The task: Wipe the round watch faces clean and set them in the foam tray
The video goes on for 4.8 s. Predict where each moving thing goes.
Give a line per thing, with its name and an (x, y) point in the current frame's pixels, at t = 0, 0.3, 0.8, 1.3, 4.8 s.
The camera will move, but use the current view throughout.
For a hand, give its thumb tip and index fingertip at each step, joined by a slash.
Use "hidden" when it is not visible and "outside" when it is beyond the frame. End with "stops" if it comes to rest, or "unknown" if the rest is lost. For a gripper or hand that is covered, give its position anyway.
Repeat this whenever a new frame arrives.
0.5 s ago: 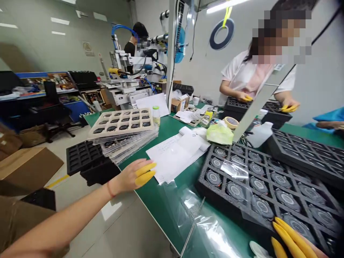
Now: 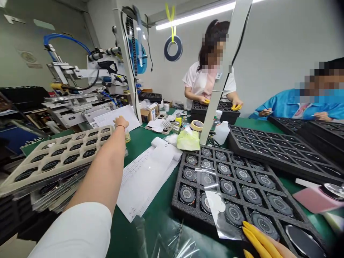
glass bottle of tea: (126, 135) (130, 133) (168, 244) outside hidden
green bottle lid: (125, 125) (131, 123) (144, 252) hidden hidden

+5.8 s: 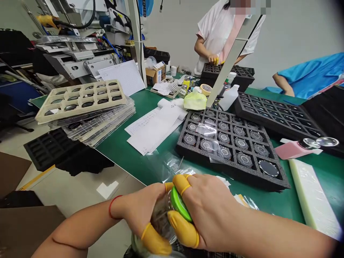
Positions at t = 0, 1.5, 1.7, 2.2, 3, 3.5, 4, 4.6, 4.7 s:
glass bottle of tea: (163, 217) (136, 91) stops
green bottle lid: (181, 204) hidden (135, 80) stops
round black watch face: (245, 159) (245, 159) (247, 158) (216, 199) (215, 204) (212, 204) (207, 199) (210, 195) (212, 196)
small white wiping cloth: (223, 184) (223, 184) (223, 184) (223, 184) (223, 184) (223, 184) (277, 163) (319, 143) (284, 158)
left hand: (167, 256)/(178, 219) (183, 136)/(191, 115) (182, 200)/(195, 178) (227, 220)/(216, 185) (222, 223)/(223, 198) (215, 217)/(216, 194) (215, 210)/(209, 189) (218, 208)/(211, 187) (219, 210)/(213, 188)
right hand: (162, 219)/(185, 211) (247, 157)/(247, 157) (243, 158)/(246, 154) (231, 203)/(223, 201) (228, 206)/(215, 208) (262, 204)/(251, 191) (277, 169)/(264, 159) (317, 143)/(304, 139) (293, 162)/(279, 156)

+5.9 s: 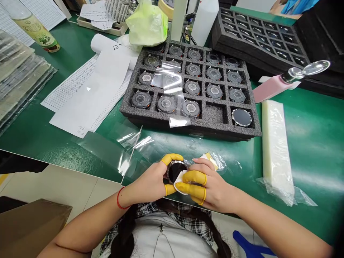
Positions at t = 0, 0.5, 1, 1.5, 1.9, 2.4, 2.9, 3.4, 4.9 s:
round black watch face: (177, 172) (178, 173) (177, 172) (169, 167) (133, 151) (139, 136) (151, 195) (159, 156) (160, 158)
small white wiping cloth: (181, 181) (192, 162) (190, 180) (190, 191) stops
clear plastic film strip: (174, 92) (174, 92) (174, 92) (174, 92) (169, 116) (153, 165) (158, 215) (162, 198) (171, 197)
left hand: (183, 188)/(182, 162) (183, 186)/(183, 162) (182, 186)/(183, 162) (180, 182)/(173, 155) (150, 159)/(132, 137) (153, 146)/(135, 124) (162, 192)/(152, 171) (170, 170)/(167, 153) (167, 173)/(163, 149)
right hand: (188, 189)/(177, 190) (199, 167)/(187, 165) (197, 184)/(186, 182) (202, 171)/(198, 158) (176, 142)/(170, 138) (162, 241)/(158, 235) (178, 163)/(178, 145) (180, 173)/(174, 163) (196, 181)/(199, 187)

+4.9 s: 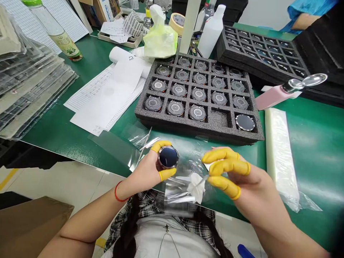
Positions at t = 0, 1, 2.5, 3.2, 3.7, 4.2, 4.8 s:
round black watch face: (168, 157) (178, 172) (179, 173) (178, 173) (178, 173) (177, 172) (184, 177)
clear plastic film strip: (179, 192) (177, 192) (178, 193) (178, 195) (178, 195) (178, 194) (186, 202)
left hand: (175, 170)/(171, 149) (182, 183)/(182, 159) (181, 183)/(182, 160) (181, 183)/(183, 160) (181, 183)/(182, 160) (180, 183)/(182, 160) (187, 189)/(188, 164)
right hand: (204, 175)/(207, 179) (184, 167)/(189, 172) (183, 167)/(187, 171) (183, 166)/(188, 173) (182, 168)/(185, 171) (184, 166)/(186, 163) (182, 165)/(190, 179)

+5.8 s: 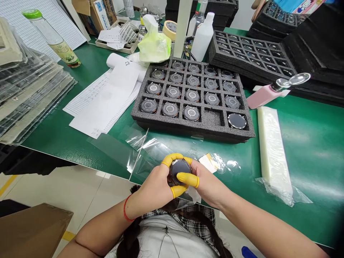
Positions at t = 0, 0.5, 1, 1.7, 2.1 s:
round black watch face: (180, 172) (181, 174) (181, 175) (220, 108) (212, 116)
clear plastic film strip: (183, 202) (182, 202) (182, 202) (145, 161) (124, 150)
left hand: (185, 184)/(184, 159) (184, 184)/(184, 160) (184, 184)/(188, 162) (115, 128)/(103, 115) (107, 139)/(99, 127)
right hand: (176, 180)/(174, 169) (178, 163)/(176, 169) (177, 166)/(176, 168) (222, 101)/(223, 99) (215, 113)/(210, 110)

